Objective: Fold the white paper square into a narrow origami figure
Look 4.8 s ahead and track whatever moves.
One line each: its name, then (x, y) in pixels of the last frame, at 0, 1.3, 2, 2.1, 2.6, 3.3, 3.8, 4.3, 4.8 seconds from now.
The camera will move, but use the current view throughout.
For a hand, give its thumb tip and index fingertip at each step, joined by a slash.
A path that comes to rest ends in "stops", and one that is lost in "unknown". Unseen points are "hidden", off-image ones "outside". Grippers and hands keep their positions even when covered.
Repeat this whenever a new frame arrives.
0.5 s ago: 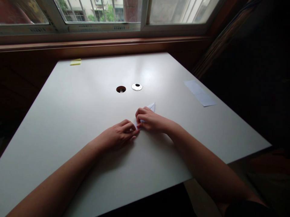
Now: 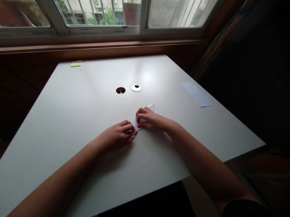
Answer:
folded white origami paper: (142, 119) (142, 119) (135, 112) (135, 112) (134, 112) (134, 112) (135, 111) (135, 117) (135, 118)
left hand: (133, 136)/(137, 135) (130, 135)/(140, 132) (129, 131)/(138, 127) (130, 131)/(138, 127) (130, 131)/(138, 126) (130, 132)/(137, 127) (131, 131)/(135, 129) (132, 136)/(140, 129) (128, 139)/(132, 140)
right hand: (139, 126)/(139, 125) (139, 125)/(139, 124) (138, 121)/(139, 117) (138, 123)/(139, 117) (137, 123)/(139, 116) (142, 116)/(141, 113) (144, 108)/(143, 106) (137, 115)/(134, 111) (138, 115)/(135, 110)

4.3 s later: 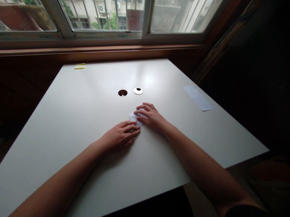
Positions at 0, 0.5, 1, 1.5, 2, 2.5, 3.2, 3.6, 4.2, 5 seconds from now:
folded white origami paper: (137, 120) (136, 121) (137, 122) (137, 121) (137, 121) (137, 126) (138, 127) (138, 127) (139, 125) (136, 117)
left hand: (134, 139)/(142, 132) (130, 142)/(133, 143) (122, 127)/(135, 121) (131, 135)/(140, 132) (126, 126)/(132, 123) (126, 125)/(129, 121) (126, 125)/(130, 123) (125, 125)/(129, 124) (125, 124)/(127, 122) (120, 116)/(118, 115)
right hand: (138, 118)/(135, 113) (139, 117)/(137, 112) (140, 117)/(137, 112) (140, 118)/(137, 112) (142, 116)/(136, 112) (137, 121)/(134, 121) (139, 121)/(136, 123) (139, 121)/(137, 122) (140, 120)/(138, 121) (142, 122)/(141, 106)

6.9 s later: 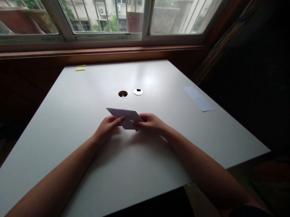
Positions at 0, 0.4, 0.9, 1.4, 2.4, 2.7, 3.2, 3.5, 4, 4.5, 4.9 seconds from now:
folded white origami paper: (128, 119) (129, 127) (131, 125) (132, 121) (128, 124) (127, 119) (131, 117) (131, 120) (129, 120) (128, 117) (125, 114)
left hand: (123, 118)/(126, 117) (127, 122)/(128, 121) (127, 123)/(123, 108) (128, 122)/(124, 109) (123, 117)/(122, 119) (117, 112)/(119, 114) (122, 118)/(121, 113) (126, 125)/(129, 120) (126, 127)/(132, 125) (122, 122)/(125, 120) (119, 120)/(121, 117)
right hand: (136, 125)/(134, 124) (134, 123)/(133, 123) (134, 120)/(135, 121) (136, 117)/(137, 118) (134, 124)/(134, 122) (136, 119)/(136, 121) (141, 116)/(139, 117) (138, 123)/(135, 121) (136, 127)/(134, 126) (145, 118)/(143, 117) (153, 109)/(152, 108)

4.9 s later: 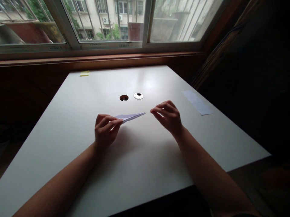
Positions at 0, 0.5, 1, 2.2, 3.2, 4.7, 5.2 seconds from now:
folded white origami paper: (126, 118) (130, 122) (132, 122) (138, 124) (135, 125) (138, 135) (135, 136)
left hand: (121, 123)/(123, 121) (127, 128)/(131, 124) (125, 126)/(128, 124) (125, 127)/(127, 121) (130, 127)/(131, 123) (131, 128)/(131, 129) (132, 130)/(131, 131)
right hand: (153, 113)/(152, 112) (138, 127)/(134, 125) (140, 125)/(138, 121) (145, 118)/(143, 116) (140, 123)/(139, 122) (140, 127)/(141, 128) (142, 128)/(141, 129)

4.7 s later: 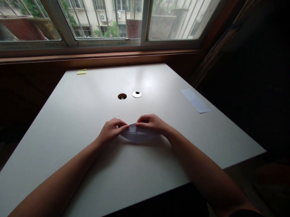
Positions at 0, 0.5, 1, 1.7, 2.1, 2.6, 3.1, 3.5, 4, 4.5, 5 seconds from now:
folded white origami paper: (135, 133) (133, 134) (130, 140) (131, 141) (131, 138) (129, 135) (128, 134) (128, 134) (133, 117) (131, 127) (129, 125)
left hand: (128, 127)/(128, 128) (129, 129)/(128, 130) (129, 130)/(128, 132) (131, 131)/(130, 133) (129, 128)/(128, 130) (127, 126)/(126, 128) (125, 124)/(124, 126) (127, 125)/(126, 127) (121, 123)/(126, 115) (128, 131)/(133, 122) (124, 125)/(123, 119)
right hand: (137, 126)/(138, 126) (139, 126)/(139, 127) (135, 132)/(134, 132) (134, 132)/(135, 133) (140, 129)/(140, 130) (148, 123)/(148, 124) (150, 117)/(150, 120) (138, 130)/(135, 125) (143, 116)/(140, 111) (140, 125)/(138, 123) (136, 131)/(134, 127)

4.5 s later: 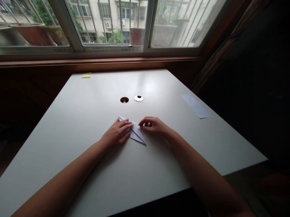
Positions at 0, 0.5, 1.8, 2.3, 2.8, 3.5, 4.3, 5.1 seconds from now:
folded white origami paper: (133, 130) (131, 128) (133, 123) (133, 124) (135, 124) (137, 123) (138, 125) (135, 123)
left hand: (130, 133)/(135, 126) (126, 128)/(126, 122) (131, 134)/(130, 133) (127, 130)/(128, 132) (128, 132)/(127, 134) (130, 138)/(136, 133) (131, 136)/(132, 136) (127, 129)/(127, 131)
right hand: (142, 128)/(140, 127) (138, 134)/(136, 130) (137, 132)/(135, 131) (140, 128)/(135, 127) (140, 128)/(136, 127) (140, 127)/(140, 127) (140, 125)/(141, 126) (139, 127)/(139, 126)

